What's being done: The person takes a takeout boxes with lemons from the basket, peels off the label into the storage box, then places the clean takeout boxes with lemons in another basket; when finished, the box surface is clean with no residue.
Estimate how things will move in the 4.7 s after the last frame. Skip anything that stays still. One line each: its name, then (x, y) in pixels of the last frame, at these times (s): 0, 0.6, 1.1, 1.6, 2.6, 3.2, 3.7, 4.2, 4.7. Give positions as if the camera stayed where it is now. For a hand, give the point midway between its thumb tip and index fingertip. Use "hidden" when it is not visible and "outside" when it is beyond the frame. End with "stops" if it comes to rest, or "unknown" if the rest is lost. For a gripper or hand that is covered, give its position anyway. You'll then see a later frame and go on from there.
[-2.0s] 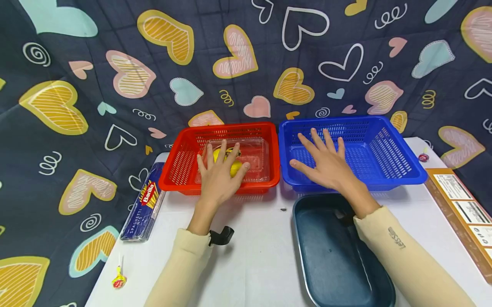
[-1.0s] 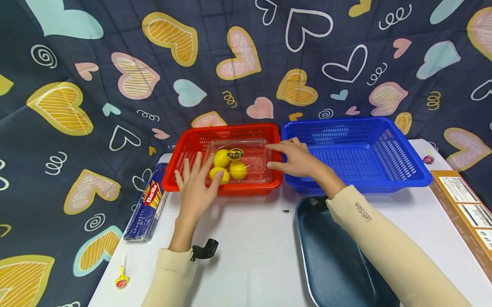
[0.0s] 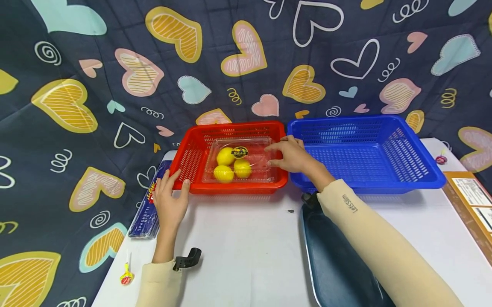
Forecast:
clear plastic takeout box with lemons: (241, 160) (238, 158) (231, 159) (230, 159) (224, 160) (223, 159) (227, 156) (230, 152) (234, 147)
round black and gold label: (240, 153) (237, 152) (229, 153) (229, 153) (222, 154) (219, 152) (223, 150) (225, 148) (227, 140)
right hand: (263, 157) (261, 157) (253, 155) (250, 146) (246, 150) (242, 151) (243, 145) (246, 141) (251, 131)

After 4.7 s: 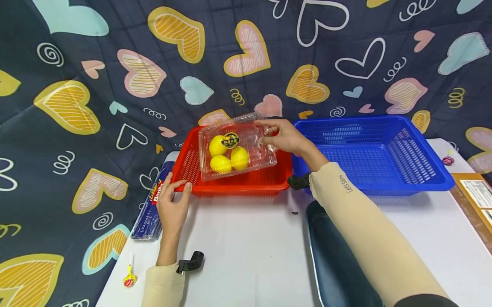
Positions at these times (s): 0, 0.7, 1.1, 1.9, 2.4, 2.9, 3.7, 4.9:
clear plastic takeout box with lemons: (237, 148) (252, 139) (258, 147) (252, 180) (253, 205) (254, 228) (253, 237) (249, 239)
round black and gold label: (230, 141) (248, 133) (254, 141) (246, 179) (247, 205) (249, 230) stops
right hand: (254, 132) (277, 127) (290, 136) (285, 175) (287, 201) (283, 223) (284, 227) (284, 229)

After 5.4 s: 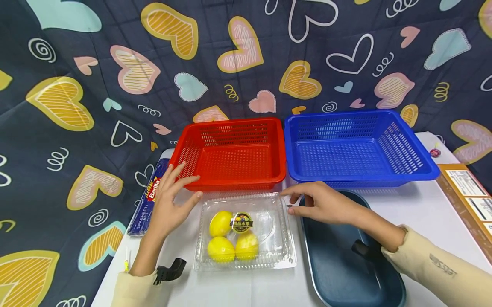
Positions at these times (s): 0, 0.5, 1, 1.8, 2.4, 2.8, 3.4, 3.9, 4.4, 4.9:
round black and gold label: (241, 223) (241, 223) (241, 223) (241, 223) (243, 222) (243, 223) (243, 222) (258, 202) (292, 195) (309, 202)
left hand: (197, 186) (221, 225) stops
right hand: (281, 205) (269, 200) (254, 203) (233, 219) (237, 218) (237, 219) (235, 216) (253, 196) (287, 189) (305, 197)

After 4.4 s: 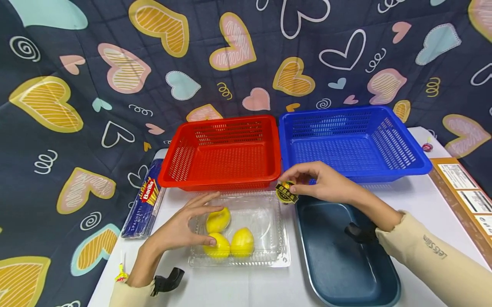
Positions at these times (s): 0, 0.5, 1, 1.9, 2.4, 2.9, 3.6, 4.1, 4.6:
round black and gold label: (287, 193) (304, 199) (314, 209) (316, 219) stops
right hand: (282, 187) (300, 194) (310, 204) (313, 216) (315, 217) (316, 218) (347, 187) (390, 156) (402, 148)

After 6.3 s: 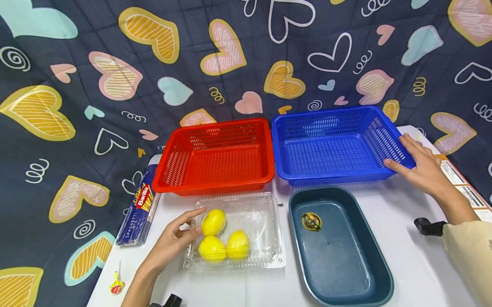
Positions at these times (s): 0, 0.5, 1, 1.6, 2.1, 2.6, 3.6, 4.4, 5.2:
clear plastic takeout box with lemons: (234, 233) (235, 233) (236, 227) (249, 197) (271, 165) (292, 147) (322, 137) (331, 137) (332, 136)
left hand: (200, 220) (200, 219) (195, 214) (204, 188) (228, 159) (252, 139) (293, 125) (308, 125) (307, 124)

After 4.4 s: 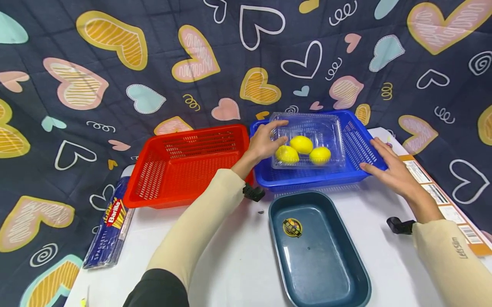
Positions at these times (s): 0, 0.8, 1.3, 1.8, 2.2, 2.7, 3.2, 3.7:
left hand: (284, 130) (284, 130) (282, 130) (283, 130) (281, 133) (281, 133) (273, 125) (243, 128)

